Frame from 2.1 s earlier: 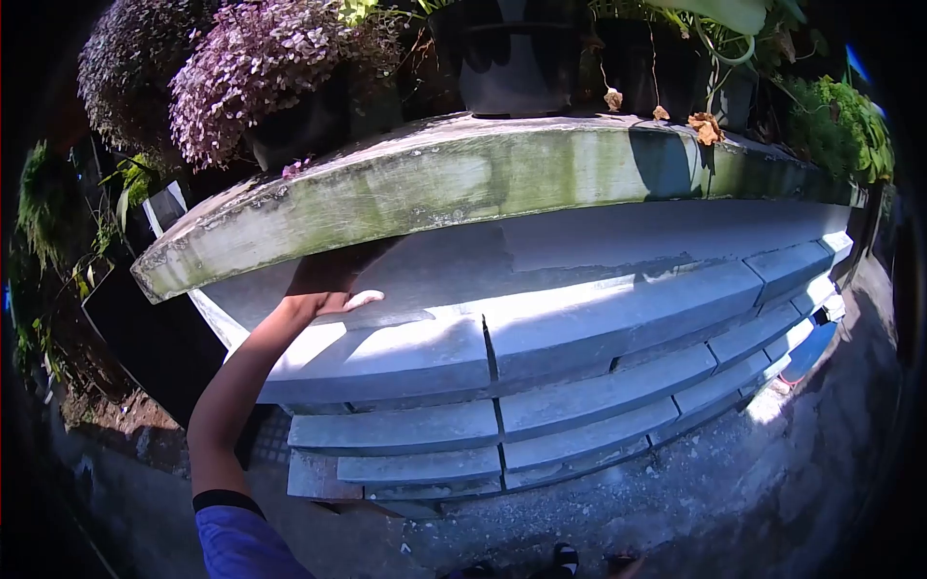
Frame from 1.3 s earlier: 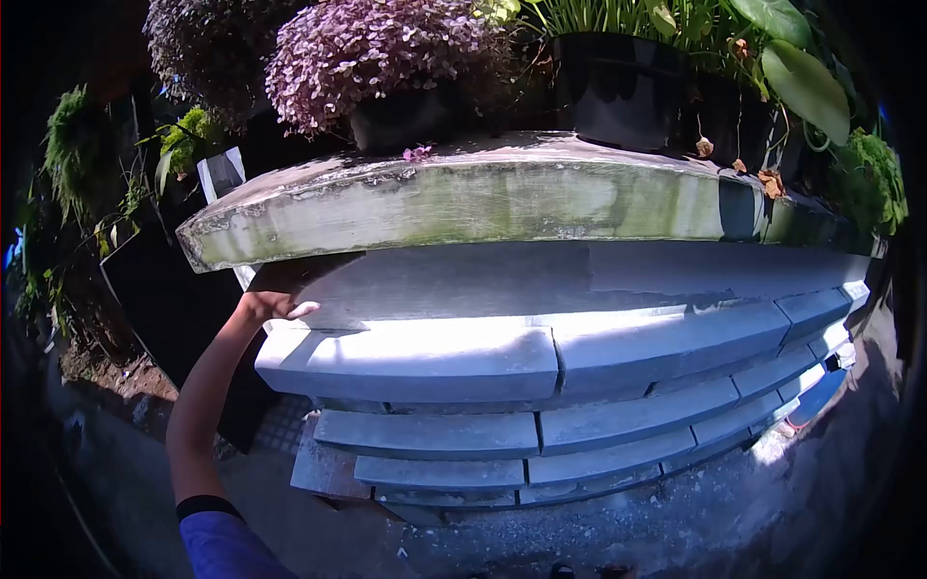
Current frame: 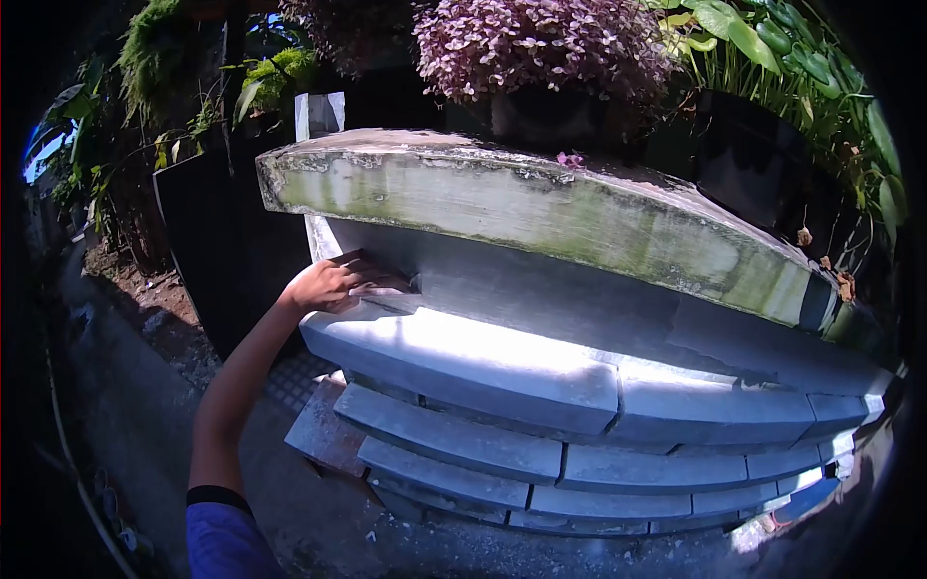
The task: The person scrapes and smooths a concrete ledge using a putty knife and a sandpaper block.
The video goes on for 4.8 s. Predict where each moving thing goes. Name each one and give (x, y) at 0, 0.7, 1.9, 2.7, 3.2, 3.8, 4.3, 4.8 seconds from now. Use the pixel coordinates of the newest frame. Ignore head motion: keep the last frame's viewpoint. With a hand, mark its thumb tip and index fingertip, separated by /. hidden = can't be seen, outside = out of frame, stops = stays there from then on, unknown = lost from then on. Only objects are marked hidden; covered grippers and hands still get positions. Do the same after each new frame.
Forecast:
pale gray sandpaper block: hidden (611, 355) (542, 559) outside outside outside outside outside

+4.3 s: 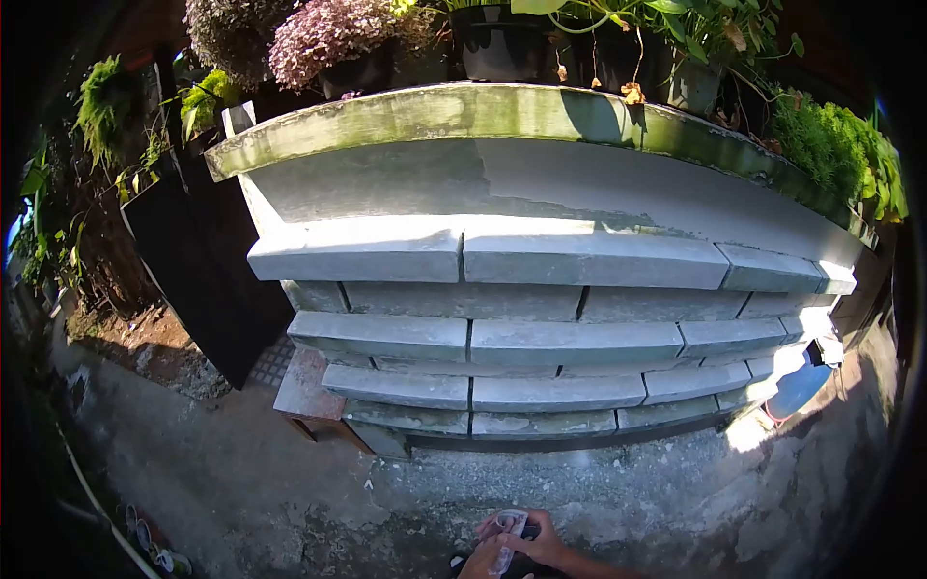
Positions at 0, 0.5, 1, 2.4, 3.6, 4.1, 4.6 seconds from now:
pale gray sandpaper block: (505, 536) (482, 543) (523, 521) (488, 455) (452, 479) (494, 468) (572, 450)
black-handled putty knife: (529, 531) (499, 515) (548, 481) (680, 193) (598, 522) (696, 427) (771, 229)
left hand: (527, 572)/(515, 538) (463, 576)/(485, 545) (513, 522)/(529, 491) (499, 457)/(490, 443) (465, 495)/(454, 480) (507, 482)/(494, 468) (584, 450)/(566, 445)
right hand: (502, 537)/(494, 523) (480, 522)/(473, 517) (523, 488)/(516, 483) (714, 176)/(696, 183) (605, 520)/(598, 519) (696, 450)/(708, 432) (772, 227)/(783, 220)

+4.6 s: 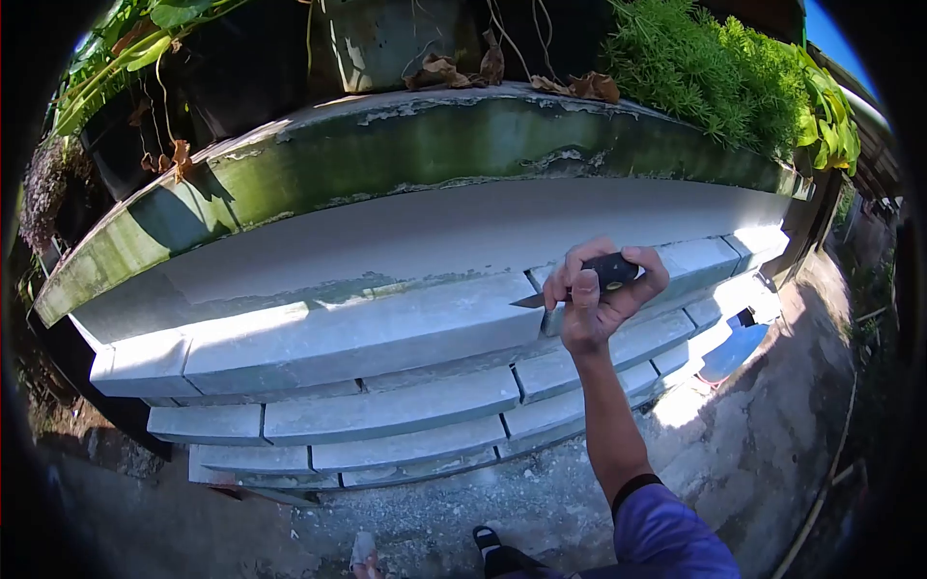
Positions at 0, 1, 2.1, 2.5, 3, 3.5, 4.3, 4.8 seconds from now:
pale gray sandpaper block: (362, 550) (331, 538) (316, 538) (304, 548) (308, 549) (307, 550) (302, 550) (295, 560)
black-handled putty knife: (577, 284) (544, 246) (519, 239) (534, 249) (514, 247) (504, 244) (527, 255) (534, 248)
left hand: (370, 554)/(361, 542) (342, 545)/(335, 534) (320, 543)/(319, 531) (313, 547)/(310, 536) (315, 548)/(311, 538) (311, 549)/(306, 539) (308, 552)/(302, 542) (297, 552)/(292, 542)
right hand: (578, 280)/(616, 254) (526, 215)/(555, 217) (523, 204)/(546, 210) (517, 211)/(538, 218) (513, 215)/(530, 226) (512, 219)/(525, 228) stops

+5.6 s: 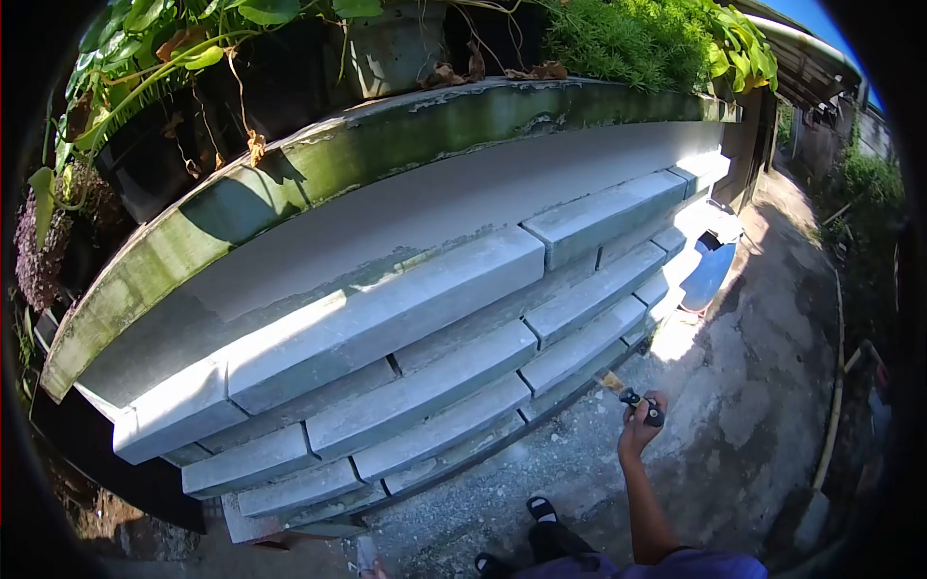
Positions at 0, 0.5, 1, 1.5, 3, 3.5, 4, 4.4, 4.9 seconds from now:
pale gray sandpaper block: (365, 553) (325, 430) (411, 262) (490, 245) outside hidden hidden hidden hidden
black-handled putty knife: (632, 398) (639, 451) (715, 408) (728, 413) (619, 532) (588, 363) (543, 367) (563, 333) (561, 392)
left hand: (378, 568)/(366, 563) (370, 419)/(317, 421) (462, 244)/(408, 245) (519, 226)/(478, 231) outside (562, 554)/(537, 548) (562, 553)/(538, 549) unknown
right hand: (647, 403)/(648, 398) (653, 447)/(653, 446) (727, 399)/(723, 401) (737, 403)/(734, 406) (629, 539)/(620, 534) (588, 370)/(586, 329) (544, 371)/(533, 329) (562, 339)/(564, 304) (567, 410)/(559, 399)

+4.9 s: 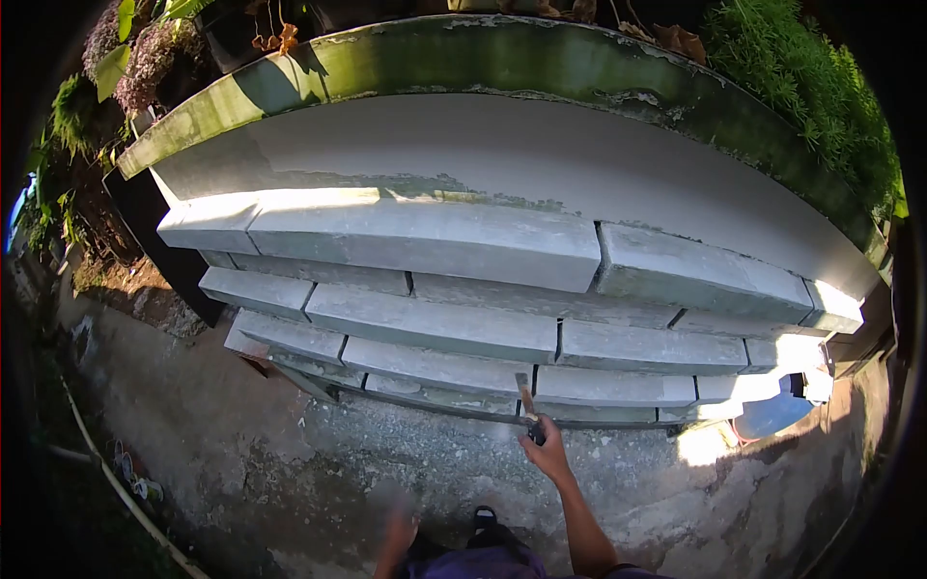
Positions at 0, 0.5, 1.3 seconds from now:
black-handled putty knife: (533, 417) (463, 446) (606, 187)
left hand: (418, 518)/(407, 498) (355, 485)/(348, 463) (356, 475)/(351, 460)
right hand: (523, 437)/(526, 421) (467, 462)/(488, 449) (606, 138)/(618, 161)

